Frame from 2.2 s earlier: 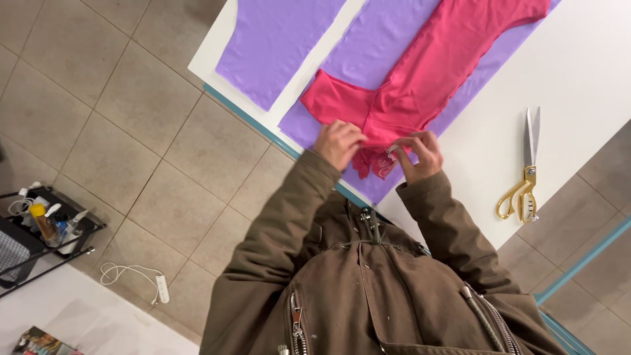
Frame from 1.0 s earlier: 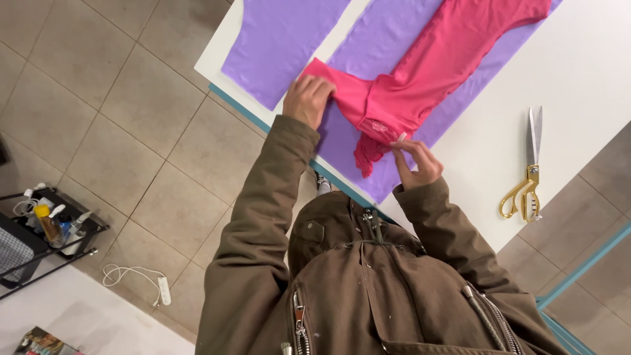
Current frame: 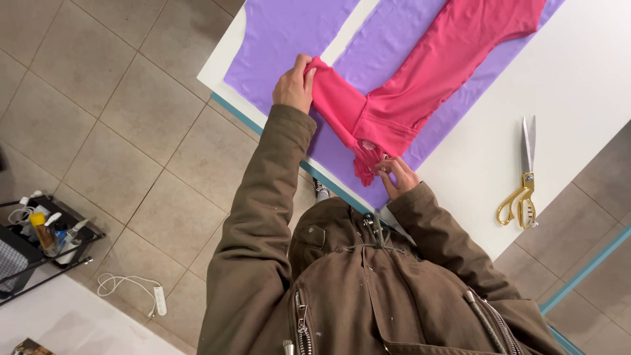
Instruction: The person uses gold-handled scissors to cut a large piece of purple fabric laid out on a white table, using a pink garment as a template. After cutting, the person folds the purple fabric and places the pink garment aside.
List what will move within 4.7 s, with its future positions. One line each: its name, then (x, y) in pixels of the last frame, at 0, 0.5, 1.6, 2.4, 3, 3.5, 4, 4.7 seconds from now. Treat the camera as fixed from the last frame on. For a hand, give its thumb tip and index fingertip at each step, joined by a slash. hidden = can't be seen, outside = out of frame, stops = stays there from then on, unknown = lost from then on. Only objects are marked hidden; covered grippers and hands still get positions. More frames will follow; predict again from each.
pink garment: (424, 79) (423, 76) (425, 68) (428, 70) (444, 67) stops
gold-handled scissors: (527, 180) (527, 180) (527, 180) (527, 180) (527, 180) (556, 165) (553, 163) (423, 234)
large purple fabric piece: (386, 49) (386, 49) (386, 49) (386, 49) (386, 49) (386, 49) (386, 49) (345, 180)
left hand: (314, 66)/(308, 64) (347, 149)/(349, 146) (333, 143)/(340, 138) (337, 162)/(358, 150) (337, 138)/(351, 134) (339, 107)/(350, 82) (350, 172)/(343, 154) (352, 197)/(359, 194)
right hand: (379, 172)/(379, 166) (372, 170)/(372, 159) (373, 169)/(364, 160) (397, 177)/(383, 159) (501, 171)/(506, 159) (529, 195)/(559, 176) (528, 187)/(551, 186) (438, 257)/(440, 254)

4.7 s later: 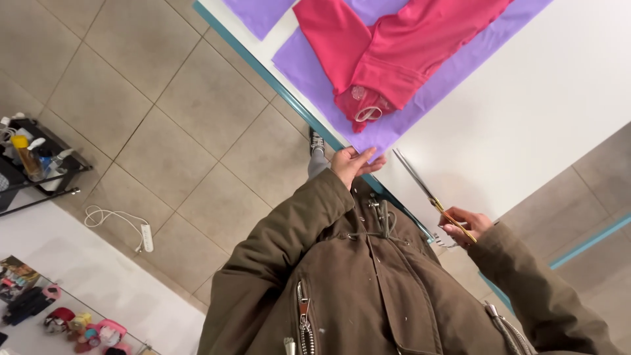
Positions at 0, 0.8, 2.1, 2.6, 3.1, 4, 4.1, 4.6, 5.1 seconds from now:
pink garment: (409, 47) (409, 47) (437, 49) (458, 58) (465, 62) (450, 77) stops
gold-handled scissors: (435, 202) (399, 186) (399, 187) (416, 201) (409, 178) (408, 186) (408, 186) (400, 191) (391, 184)
large purple fabric piece: (380, 123) (380, 128) (422, 6) (422, 6) (422, 6) (385, 45) (376, 46) (341, 56) (344, 52)
left hand: (372, 150)/(378, 150) (377, 165)/(382, 167) (360, 83)/(334, 58) (450, 178)/(475, 174) (388, 99)/(380, 65) (374, 156)/(377, 160) (378, 157)/(379, 162) (368, 159)/(372, 165) (371, 162)/(372, 168)
right hand: (444, 227)/(443, 227) (402, 207)/(408, 210) (398, 212)/(405, 213) (402, 207)/(408, 202) (407, 203)/(414, 203) (409, 207)/(418, 214) (409, 207)/(418, 215) (404, 214)/(411, 218) (392, 205)/(401, 211)

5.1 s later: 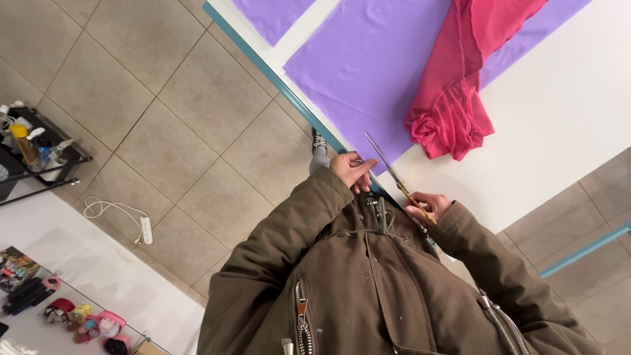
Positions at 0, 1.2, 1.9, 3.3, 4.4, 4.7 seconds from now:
gold-handled scissors: (402, 187) (403, 189) (400, 180) (392, 172) (385, 158) (383, 155)
left hand: (375, 161)/(375, 166) (381, 169)/(381, 175) (383, 172)/(379, 180) (382, 174)/(378, 182) (384, 173)/(383, 176) (384, 175)/(383, 179)
right hand: (404, 209)/(411, 211) (403, 211)/(414, 215) (401, 204)/(414, 209) (395, 194)/(410, 198) (387, 181)/(395, 181) (384, 177)/(391, 179)

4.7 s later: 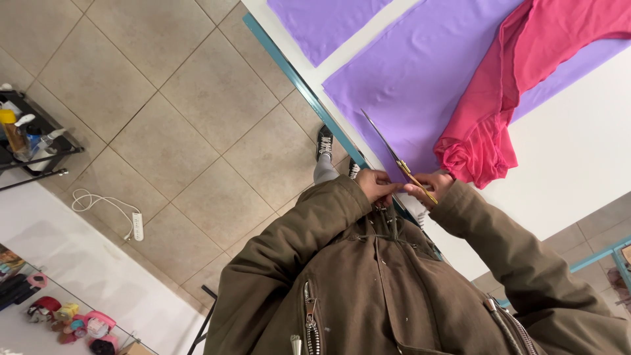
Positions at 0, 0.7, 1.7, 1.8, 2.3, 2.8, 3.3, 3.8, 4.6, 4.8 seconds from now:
pink garment: (495, 89) (495, 89) (495, 89) (495, 89) (495, 89) (495, 89) (495, 89) (495, 89) outside outside
gold-handled scissors: (402, 166) (394, 164) (412, 154) (414, 156) (492, 222) (560, 238) outside outside outside outside
large purple fabric piece: (414, 74) (418, 76) (456, 70) (462, 74) (510, 90) outside outside outside outside outside
left hand: (400, 186)/(398, 190) (392, 188)/(391, 191) (393, 179)/(392, 181) (393, 180)/(392, 182) (385, 168)/(381, 170) (382, 145)/(386, 142) (485, 34)/outside (428, 69)/(426, 45) (505, 103)/(504, 61) (441, 43)/(431, 16)
right hand: (404, 188)/(409, 190) (392, 180)/(398, 183) (387, 159)/(393, 163) (389, 161)/(395, 164) (403, 172)/(406, 172) (478, 221)/(484, 203) (548, 163)/(579, 168) (539, 146)/(577, 135) (522, 130)/(536, 93) (544, 200)/(551, 171)

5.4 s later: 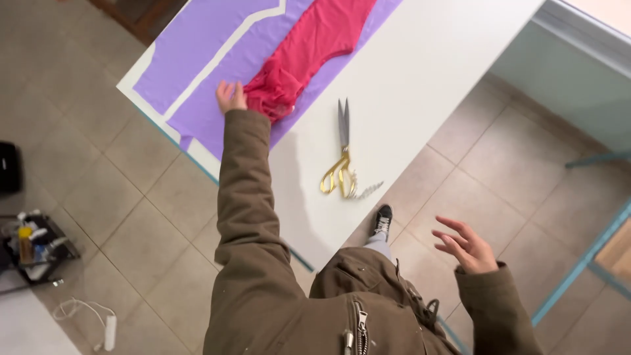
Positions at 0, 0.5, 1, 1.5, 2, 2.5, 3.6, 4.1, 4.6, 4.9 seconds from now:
pink garment: (301, 59) (260, 76) (266, 69) (288, 83) (293, 55) (286, 59) (551, 156) outside outside hidden
left hand: (238, 83)/(226, 82) (201, 120)/(185, 123) (217, 117)/(189, 123) (241, 111)/(212, 109) (265, 85)/(247, 92) (267, 75)/(266, 77) (527, 139)/(538, 146) outside (605, 211)/(594, 204) (440, 188)/(435, 178)
right hand: (449, 239)/(443, 222) (475, 184)/(466, 175) (482, 133)/(468, 126) (422, 86)/(410, 80) outside outside (591, 158)/(598, 129) outside outside outside

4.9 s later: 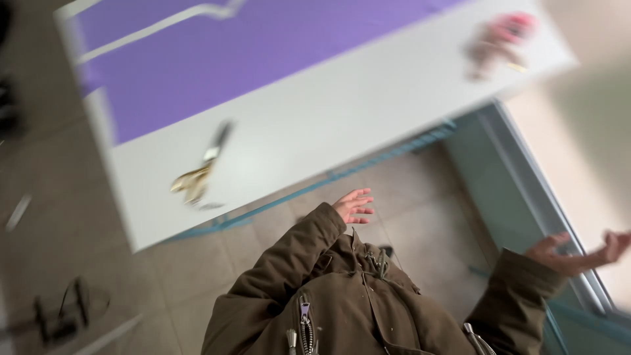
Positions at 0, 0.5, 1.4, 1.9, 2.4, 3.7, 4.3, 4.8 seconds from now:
gold-handled scissors: (206, 166) (206, 166) (206, 166) (206, 166) (206, 166) (245, 116) (241, 105) (241, 105)
large purple fabric piece: (256, 54) (256, 54) (285, 37) (270, 54) (258, 57) (281, 31) stops
small beige chalk piece: (544, 39) (544, 39) (544, 39) (544, 39) (544, 39) (544, 39) (478, 69) (473, 65)
left hand: (367, 202)/(370, 193) (193, 181)/(182, 166) (157, 142)/(139, 132) (165, 148)/(145, 138) (167, 149)/(146, 139) (274, 126)/(274, 112) (315, 133)/(327, 124) (322, 124)/(330, 118)
right hand: (571, 247)/(619, 240) (428, 108)/(436, 91) (386, 20)/outside (389, 12)/outside (378, 13)/outside (349, 131)/(363, 106) (476, 73)/(479, 67) (476, 67)/(478, 66)

